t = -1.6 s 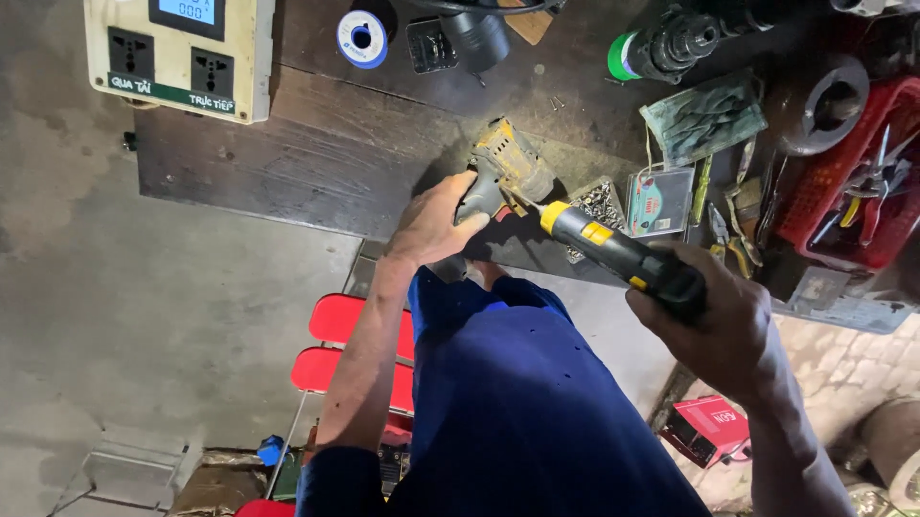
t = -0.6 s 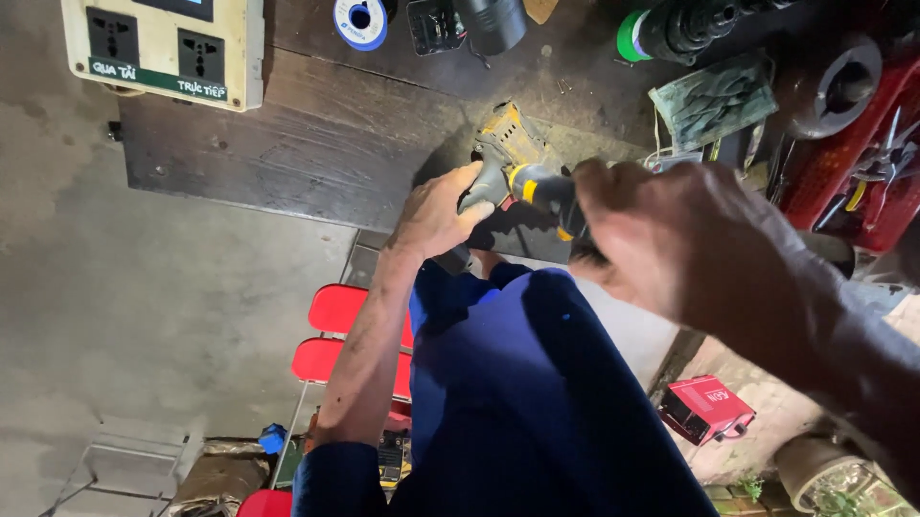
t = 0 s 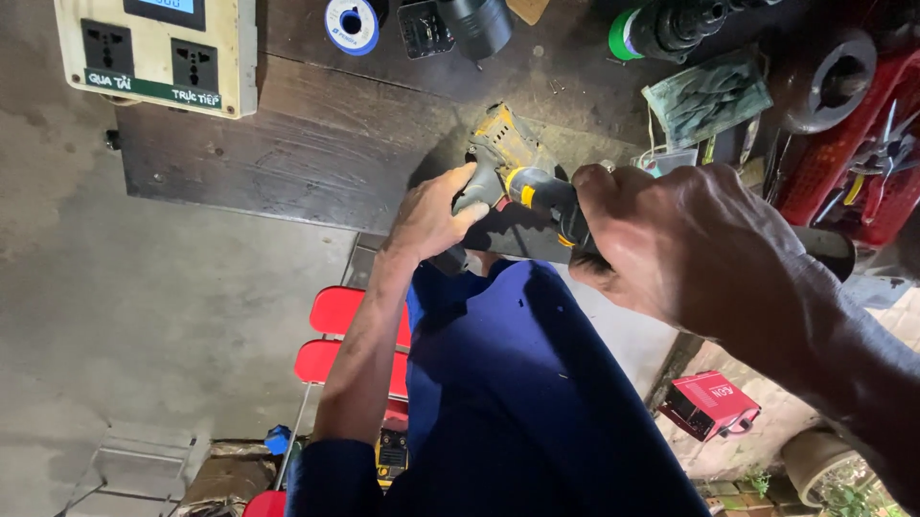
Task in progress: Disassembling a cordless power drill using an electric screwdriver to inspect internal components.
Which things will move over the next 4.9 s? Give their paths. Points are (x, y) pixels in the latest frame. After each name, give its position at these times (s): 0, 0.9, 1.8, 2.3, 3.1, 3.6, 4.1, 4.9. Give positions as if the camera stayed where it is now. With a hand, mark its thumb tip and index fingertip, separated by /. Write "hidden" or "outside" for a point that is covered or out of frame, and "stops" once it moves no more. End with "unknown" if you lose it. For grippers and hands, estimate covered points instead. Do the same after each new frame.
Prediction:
black and yellow electric screwdriver: (558, 203) (569, 203) (571, 184) (534, 195) (533, 178) (536, 181) (581, 172) (622, 139)
right hand: (575, 266)/(602, 189) (584, 254)/(613, 201) (587, 231)/(606, 162) (562, 250)/(576, 183) (554, 239)/(592, 189) (549, 243)/(587, 189) (589, 225)/(610, 148) (626, 195)/(659, 127)

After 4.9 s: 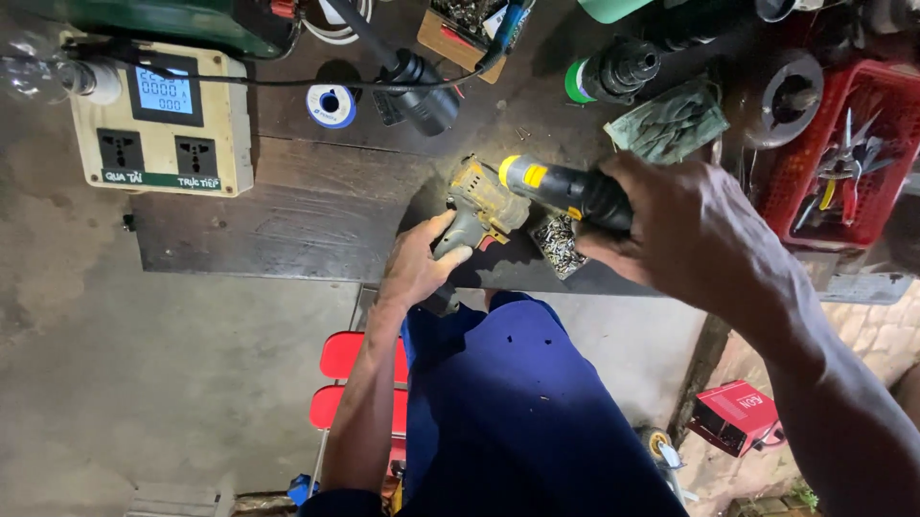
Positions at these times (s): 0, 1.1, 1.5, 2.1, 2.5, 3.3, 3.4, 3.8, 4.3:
black and yellow electric screwdriver: (572, 190) (504, 167) (508, 175) (519, 183) (536, 187) (619, 226) (616, 224) (601, 215) (557, 213)
left hand: (467, 251)/(452, 211) (464, 250)/(451, 211) (463, 250)/(450, 211) (468, 248)/(447, 207) (480, 251)/(442, 180) stops
right hand: (582, 239)/(604, 176) (543, 217)/(570, 214) (542, 237)/(571, 182) (546, 243)/(581, 187) (558, 245)/(596, 191) (623, 278)/(655, 218) (623, 278)/(657, 218) (593, 263)/(638, 236) (574, 272)/(612, 234)

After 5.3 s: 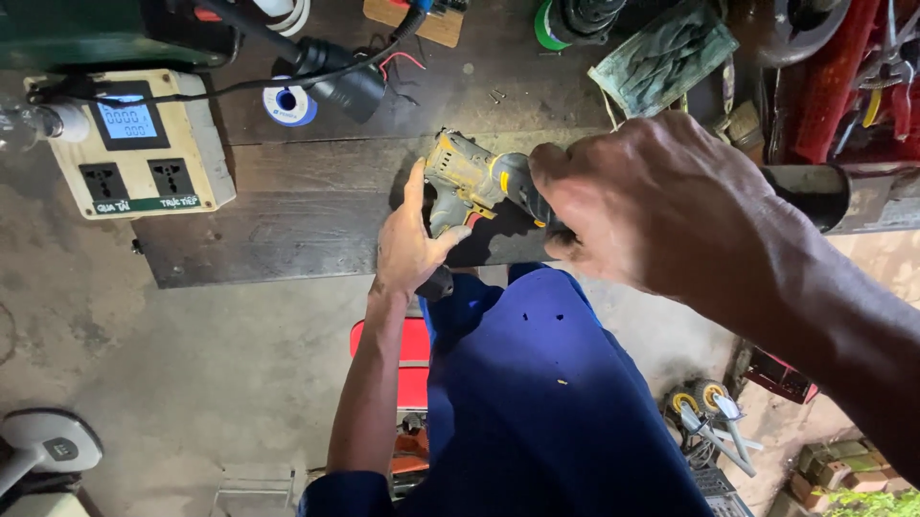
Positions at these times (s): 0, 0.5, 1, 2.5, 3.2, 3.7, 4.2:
black and yellow electric screwdriver: (528, 192) (380, 250) hidden (590, 272) (548, 262) (544, 263) (558, 268)
worn yellow and grey cordless drill: (454, 192) hidden hidden (486, 192) stops
right hand: (550, 238)/(601, 208) (261, 236)/(217, 206) (336, 322)/(298, 292) (609, 325)/(623, 275) (573, 319)/(587, 275) (574, 314)/(576, 266) (579, 327)/(599, 274)

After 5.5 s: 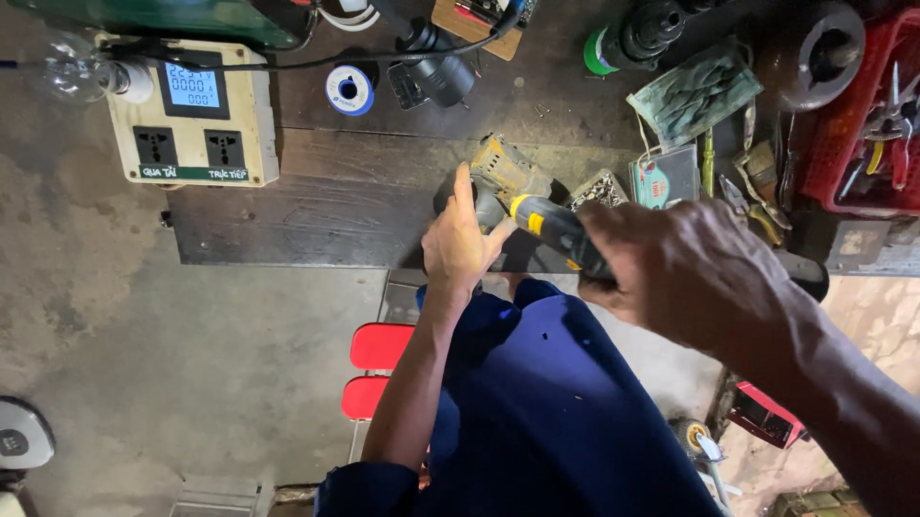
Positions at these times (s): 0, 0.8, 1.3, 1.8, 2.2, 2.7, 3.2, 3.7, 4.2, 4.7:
black and yellow electric screwdriver: (568, 237) (549, 226) (577, 241) (594, 261) (594, 257) (594, 259) (540, 249) (525, 244) stops
worn yellow and grey cordless drill: (493, 192) (491, 194) (502, 185) (514, 170) stops
left hand: (518, 223)/(461, 167) (498, 241)/(444, 190) (493, 278)/(447, 223) (497, 270)/(490, 206) (494, 267)/(494, 226) stops
right hand: (577, 283)/(609, 249) (575, 286)/(593, 226) (595, 291)/(606, 236) (609, 307)/(621, 254) (593, 308)/(617, 248) (591, 307)/(612, 248) (579, 284)/(575, 276) (558, 283)/(548, 235) (560, 290)/(553, 230) (553, 300)/(560, 242)

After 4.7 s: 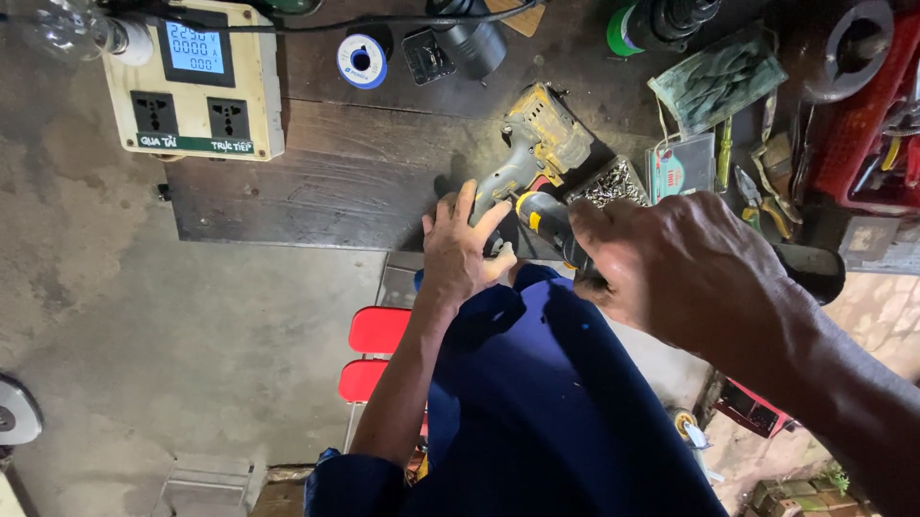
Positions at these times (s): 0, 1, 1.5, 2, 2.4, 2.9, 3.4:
black and yellow electric screwdriver: (555, 227) (566, 210) (557, 200) (544, 205) (604, 306) (597, 317) (537, 287)
left hand: (507, 253)/(505, 207) (506, 253)/(504, 205) (505, 252)/(505, 206) (508, 252)/(469, 198) (504, 251)/(450, 198) (512, 253)/(447, 201) (493, 252)/(450, 207)
right hand: (574, 287)/(585, 226) (587, 259)/(595, 199) (576, 256)/(597, 196) (560, 253)/(598, 207) (620, 353)/(631, 290) (618, 367)/(619, 308) (547, 319)/(549, 271)

